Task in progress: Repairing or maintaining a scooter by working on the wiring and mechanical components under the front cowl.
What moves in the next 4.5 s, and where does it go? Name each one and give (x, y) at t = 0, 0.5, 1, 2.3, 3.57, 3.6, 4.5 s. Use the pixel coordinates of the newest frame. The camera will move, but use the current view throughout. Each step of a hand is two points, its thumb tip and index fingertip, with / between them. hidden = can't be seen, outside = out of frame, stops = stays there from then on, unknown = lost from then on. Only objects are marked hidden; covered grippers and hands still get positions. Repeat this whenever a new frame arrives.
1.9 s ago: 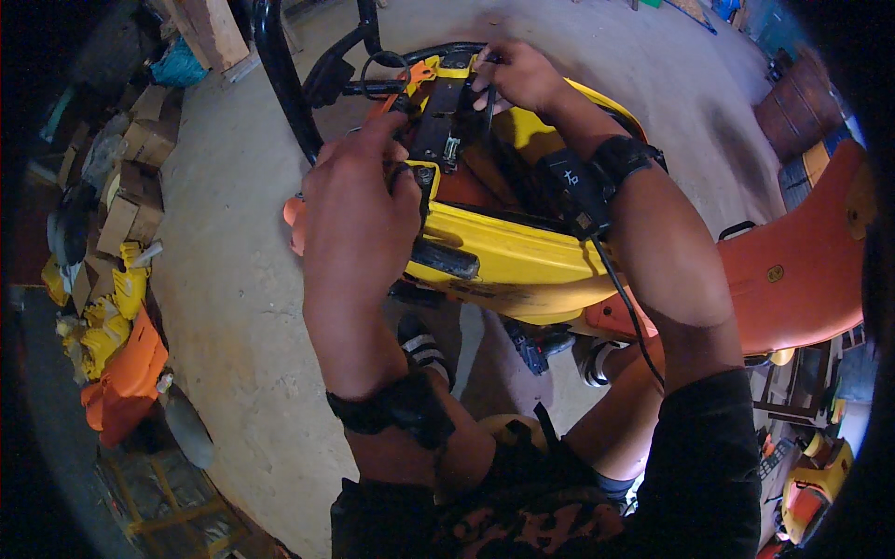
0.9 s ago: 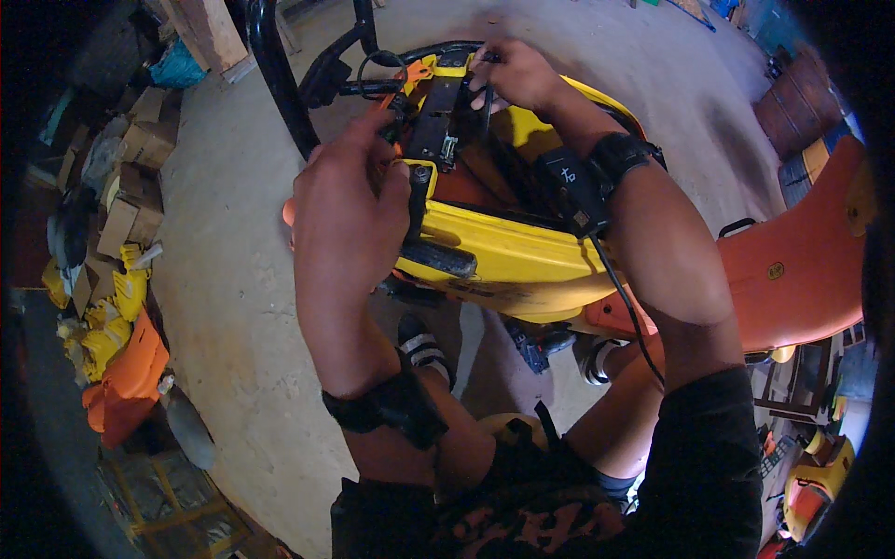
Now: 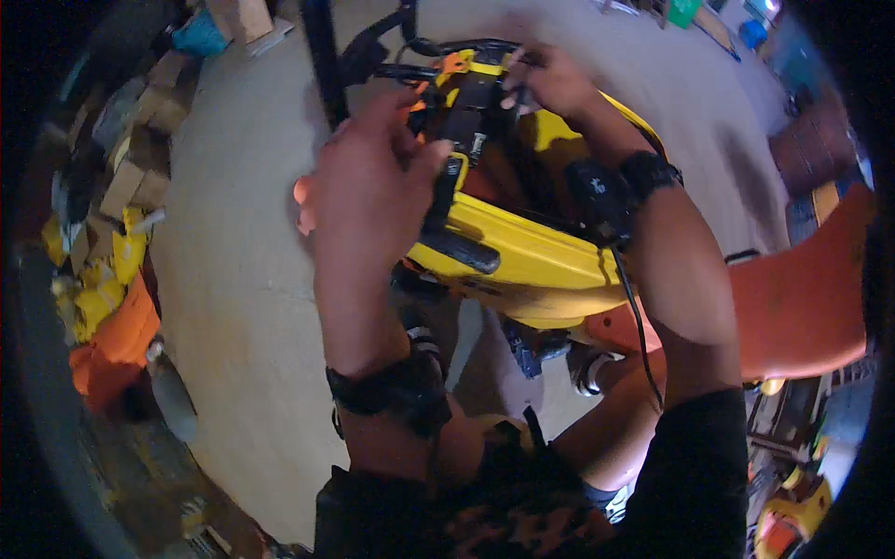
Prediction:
small metal latch: (477, 144) hidden hidden hidden (455, 120) (456, 116) (346, 403)
left hand: (430, 151)/(420, 100) (444, 157)/(433, 108) (432, 137)/(416, 95) (433, 130)/(430, 111) (448, 131)/(436, 94) (449, 127)/(436, 90) (347, 415)/(339, 412)
right hand: (509, 70)/(506, 70) (519, 64)/(515, 62) (515, 62)/(514, 67) (511, 64)/(511, 68) (514, 63)/(513, 69) (514, 63)/(513, 69) (529, 64)/(525, 67)

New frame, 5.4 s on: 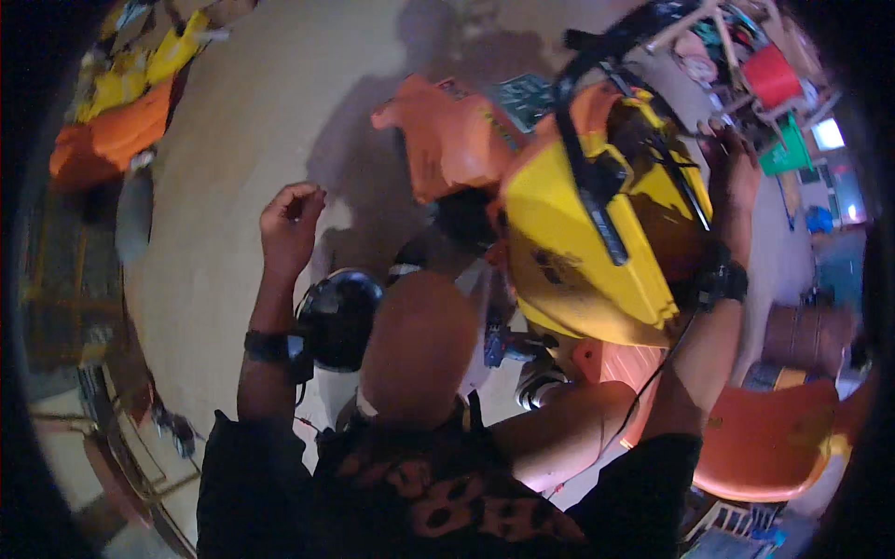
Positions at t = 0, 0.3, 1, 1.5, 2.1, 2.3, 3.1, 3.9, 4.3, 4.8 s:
dark metal wrench: (688, 136) (663, 157) (671, 221) (666, 221) (670, 212) (674, 218) hidden (658, 212) (665, 216) (655, 210)
left hand: (321, 196)/(320, 189) (585, 101)/(583, 86) (612, 57)/(600, 53) (603, 69)/(583, 56) (597, 67)/(578, 50) (608, 68)/(588, 50) (609, 68)/(589, 57) (599, 67)/(580, 58) stops
right hand: (727, 125)/(718, 119) (711, 138)/(699, 136) (706, 230)/(703, 260) (686, 235)/(688, 253) (687, 214)/(683, 244) (692, 231)/(696, 248) (720, 213)/(719, 217) (679, 223)/(664, 238) (678, 225)/(669, 249) (672, 218)/(663, 250)

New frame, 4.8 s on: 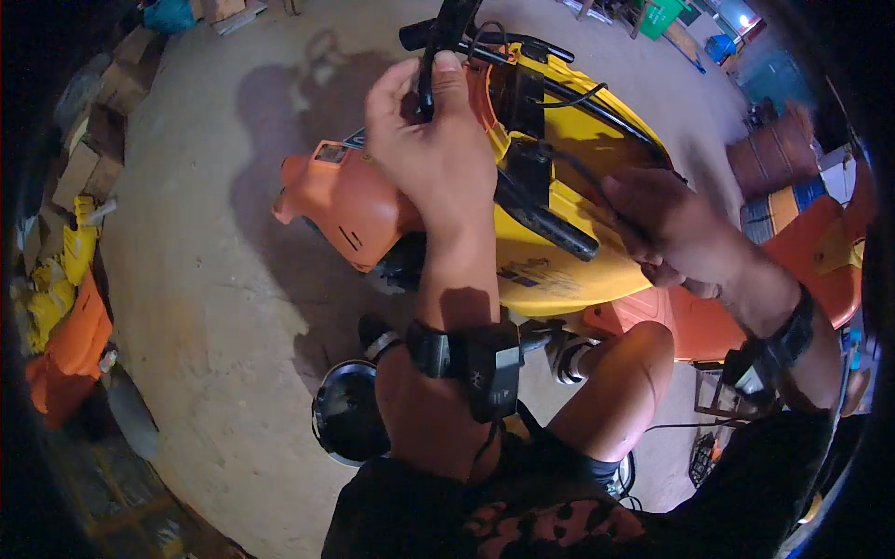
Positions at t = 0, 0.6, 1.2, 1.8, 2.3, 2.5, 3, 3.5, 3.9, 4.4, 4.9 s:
dark metal wrench: (590, 176) (580, 186) (586, 158) (525, 117) (528, 91) (530, 111) (596, 190) (595, 183) (589, 164) (562, 137) (526, 114)
left hand: (445, 59)/(426, 62) (437, 55)/(435, 60) (437, 52)/(441, 66) (434, 58)/(428, 71) (431, 60)/(422, 69) (442, 60)/(436, 73) (436, 60)/(431, 68) (433, 58)/(432, 65) stops
right hand: (611, 174)/(619, 213) (592, 193)/(587, 226) (596, 131)/(585, 135) (479, 31)/(491, 40) (511, 22)/(523, 23) (535, 67)/(561, 88) (629, 224)/(635, 232) (616, 210)/(614, 213) (621, 265)/(611, 237) (617, 137)/(602, 126) (550, 85)/(540, 73)

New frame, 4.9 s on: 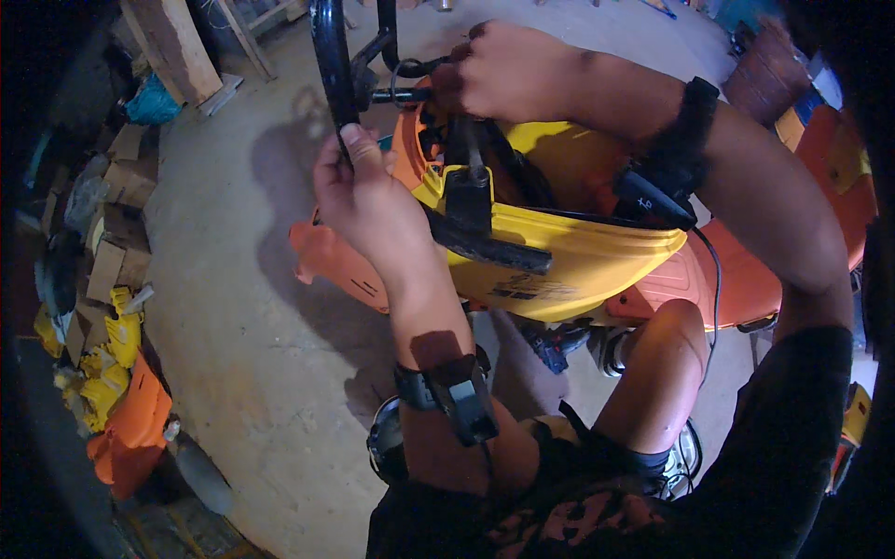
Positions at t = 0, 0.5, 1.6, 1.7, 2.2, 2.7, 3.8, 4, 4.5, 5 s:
dark metal wrench: (470, 136) (523, 156) (511, 173) (515, 175) (514, 179) hidden (467, 132) (440, 115) hidden hidden
left hand: (349, 128)/(355, 132) (359, 126)/(363, 133) (346, 125)/(356, 124) (351, 126)/(363, 124) (348, 123)/(363, 123) (344, 126)/(352, 133) (351, 134)/(356, 136) (344, 137)/(352, 139) (338, 147)/(342, 141) (409, 118)/(402, 114)
right hand: (482, 100)/(469, 91) (564, 152)/(534, 129) (578, 221)/(577, 210) (582, 221)/(579, 208) (584, 230)/(575, 204) (507, 284)/(499, 260) (468, 91)/(457, 84) (470, 76)/(459, 68) (564, 185)/(565, 170) (458, 184)/(458, 178)

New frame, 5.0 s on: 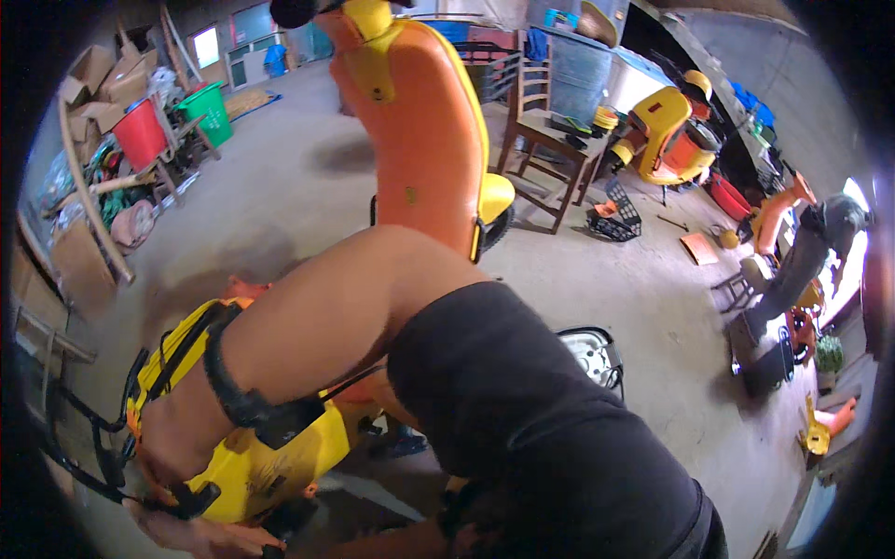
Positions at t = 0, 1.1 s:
left hand: (136, 460)/(137, 454) (124, 497)/(129, 496)
right hand: (176, 476)/(176, 471) (196, 426)/(168, 428)

